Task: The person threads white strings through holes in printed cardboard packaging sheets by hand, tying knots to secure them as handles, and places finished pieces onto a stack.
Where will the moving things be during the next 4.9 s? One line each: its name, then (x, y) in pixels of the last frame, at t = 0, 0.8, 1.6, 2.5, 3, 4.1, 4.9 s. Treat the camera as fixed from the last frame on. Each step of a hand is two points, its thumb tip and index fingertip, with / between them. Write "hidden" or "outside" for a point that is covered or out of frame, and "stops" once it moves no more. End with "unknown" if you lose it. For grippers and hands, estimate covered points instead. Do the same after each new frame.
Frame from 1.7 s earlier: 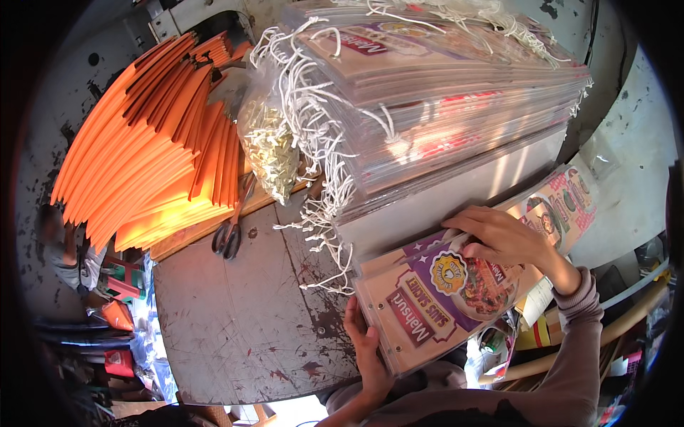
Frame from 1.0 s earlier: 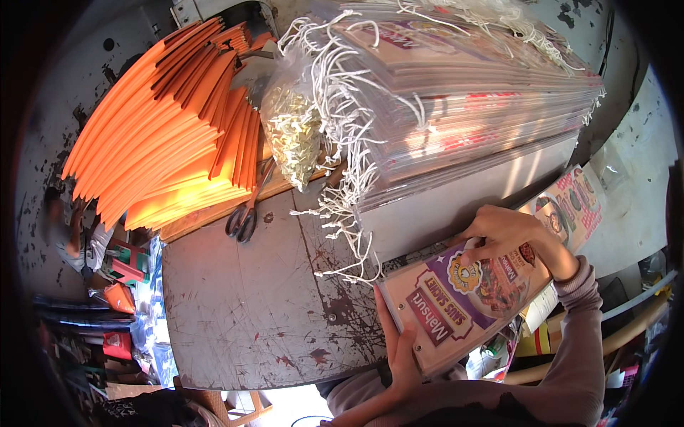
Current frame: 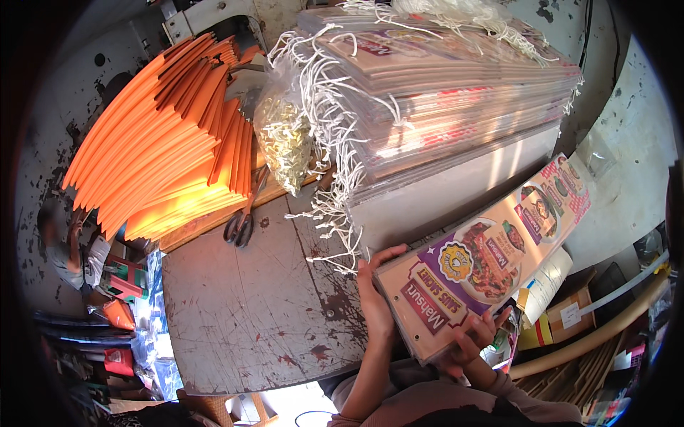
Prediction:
printed Mahsuri cardboard sheet: (489, 256) (498, 257) (496, 254) (496, 254) (470, 261) (467, 259) (470, 265)
stack of printed cardboard sheets: (489, 260) (498, 261) (473, 264) stops
white string: hidden hidden (420, 27) (395, 259) (421, 227) (421, 235) (463, 313)
left hand: (361, 260)/(400, 252) (361, 264)/(405, 259) (369, 320)/(379, 306) (401, 338)/(368, 314) (373, 344)/(376, 327) (385, 347)/(384, 343) (342, 314)/(339, 316)
right hand: (458, 381)/(454, 338) (437, 376)/(446, 331) (443, 33)/(445, 34) (475, 412)/(451, 411) (428, 342)/(426, 330) (406, 342)/(408, 331) (597, 217)/(589, 243)

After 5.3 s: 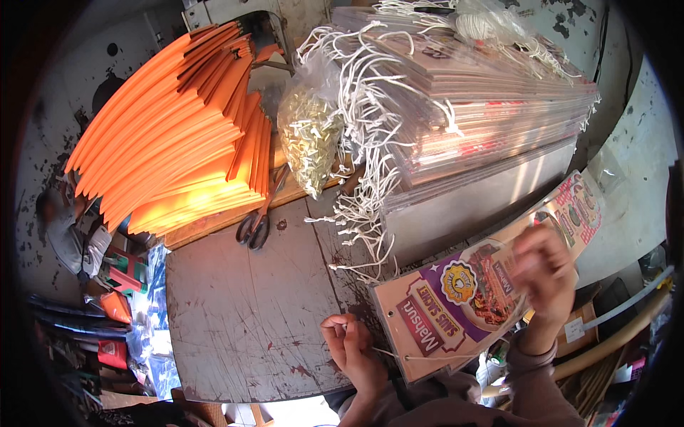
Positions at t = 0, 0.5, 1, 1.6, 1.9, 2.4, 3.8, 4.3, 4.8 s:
printed Mahsuri cardboard sheet: (494, 275) (481, 273) (478, 272) (484, 272) (489, 271) (502, 275) stops
white string: (470, 355) (431, 357) (418, 360) (377, 318) (385, 320) (392, 327) (358, 329) (367, 355) (400, 342)
left hand: (352, 325)/(348, 322) (377, 325)/(384, 313) (383, 325)/(389, 315) (341, 327)/(342, 331) (334, 355)/(339, 357) (344, 377)/(376, 352) (348, 359)/(353, 344) (352, 425)/(355, 420) (367, 402)/(363, 389)
right hand: (520, 265)/(513, 249) (425, 324)/(413, 310) (407, 330)/(404, 318) (394, 340)/(409, 301) (429, 325)/(437, 284) (400, 373)/(393, 356) outside/(344, 426) outside (373, 408)/(378, 402)

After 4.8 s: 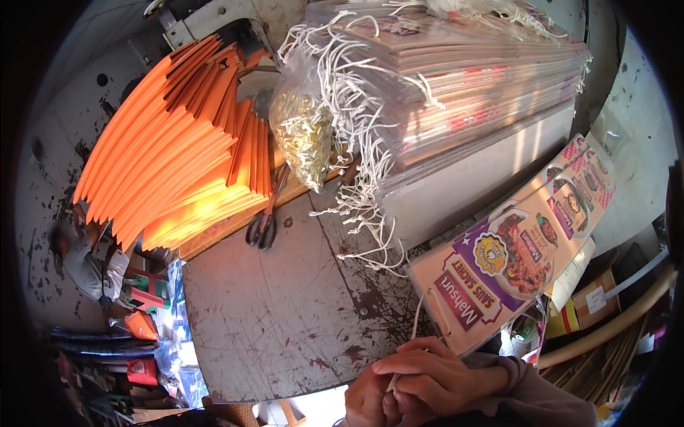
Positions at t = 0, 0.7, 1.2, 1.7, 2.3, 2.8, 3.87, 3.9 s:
printed Mahsuri cardboard sheet: (520, 248) (520, 248) (520, 248) (520, 248) (515, 245) (490, 263) (482, 184) (484, 184)
white string: (416, 323) (421, 324) (421, 349) (392, 347) (382, 336) (324, 350) (363, 263) (363, 263)
left hand: (388, 389)/(384, 376) (406, 361)/(399, 365) (407, 358)/(399, 363) (377, 350)/(355, 346) (353, 364)/(330, 362) (274, 394)/(264, 375) (340, 327)/(334, 311) (340, 326)/(334, 310)
right hand: (391, 394)/(396, 388) (400, 372)/(400, 360) (413, 376)/(409, 356) (409, 354)/(398, 340) (424, 370)/(420, 335) (449, 364)/(449, 321) (508, 168)/(497, 152) (506, 168)/(496, 151)

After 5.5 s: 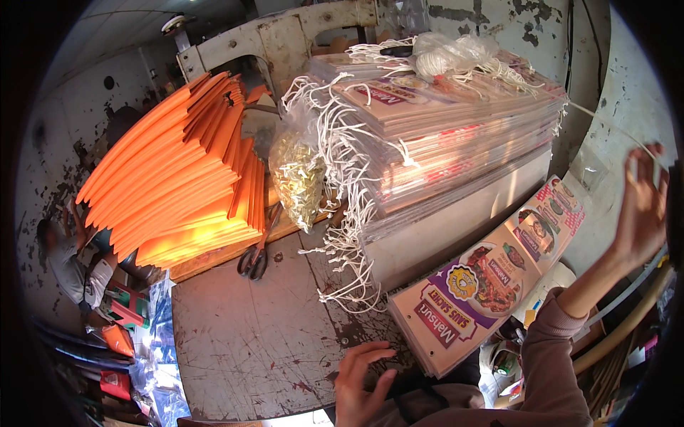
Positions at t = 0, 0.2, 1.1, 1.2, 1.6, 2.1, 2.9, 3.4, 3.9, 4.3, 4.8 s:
printed Mahsuri cardboard sheet: (494, 274) (494, 274) (485, 272) (485, 272) (484, 268) (487, 272) (472, 288) (471, 285) (477, 284) (471, 280) (471, 280)
white string: (609, 126) (597, 156) (457, 319) (457, 320) (440, 303) (475, 321) (418, 371) (415, 370) (404, 369) (441, 362) (453, 368)
left hand: (388, 369)/(383, 354) (410, 370)/(407, 357) (424, 368)/(404, 345) (425, 368)/(406, 346) (435, 371)/(415, 348) (434, 381)/(417, 371) (410, 382)/(412, 371) (411, 381)/(413, 370) (404, 371)/(401, 369) (339, 358)/(345, 361) (378, 344)/(375, 336)

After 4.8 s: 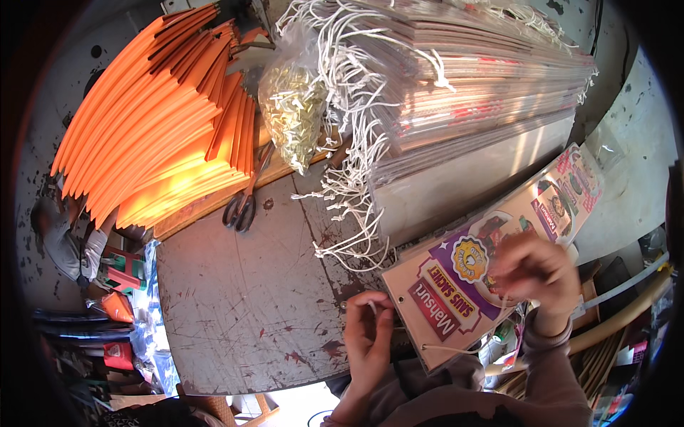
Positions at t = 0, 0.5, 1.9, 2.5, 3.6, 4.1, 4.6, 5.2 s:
printed Mahsuri cardboard sheet: (499, 248) (492, 243) (495, 246) (493, 247) (493, 261) (493, 261) (521, 237) (509, 247)
white string: (470, 351) (443, 344) (442, 349) (421, 298) (401, 318) (393, 321) (392, 329) (378, 342)
left hand: (383, 311)/(380, 302) (393, 306)/(399, 299) (393, 307)/(391, 300) (366, 304)/(368, 307) (347, 377)/(395, 332) (307, 399)/(375, 309) (333, 315)/(407, 255) (368, 403)/(391, 397)
right hand: (524, 276)/(508, 268) (421, 308)/(418, 295) (399, 304)/(405, 288) (417, 302)/(418, 283) (380, 366)/(384, 357) (382, 361)/(385, 351) (349, 403)/(336, 413) (393, 402)/(386, 410)

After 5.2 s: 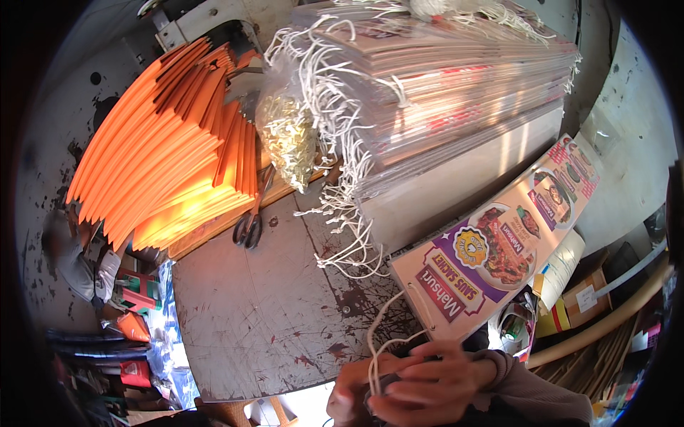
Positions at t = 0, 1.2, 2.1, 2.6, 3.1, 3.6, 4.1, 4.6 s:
printed Mahsuri cardboard sheet: (502, 241) (502, 241) (502, 241) (502, 241) (502, 241) (474, 266) (467, 239) (465, 188)
white string: (373, 339) (403, 320) (410, 334) (384, 337) (368, 365) (341, 358) (306, 337) (342, 266)
left hand: (365, 395)/(387, 390) (409, 358)/(407, 363) (405, 343)/(398, 345) (352, 338)/(348, 339) (388, 356)/(370, 355) (319, 393)/(299, 386) (274, 372)/(260, 342) (307, 350)/(288, 309)
right hand: (390, 395)/(382, 401) (410, 363)/(403, 350) (409, 353)/(404, 336) (403, 344)/(397, 331) (392, 351)/(385, 344) (426, 359)/(420, 329) (536, 226)/(536, 213) (505, 150)/(502, 129)

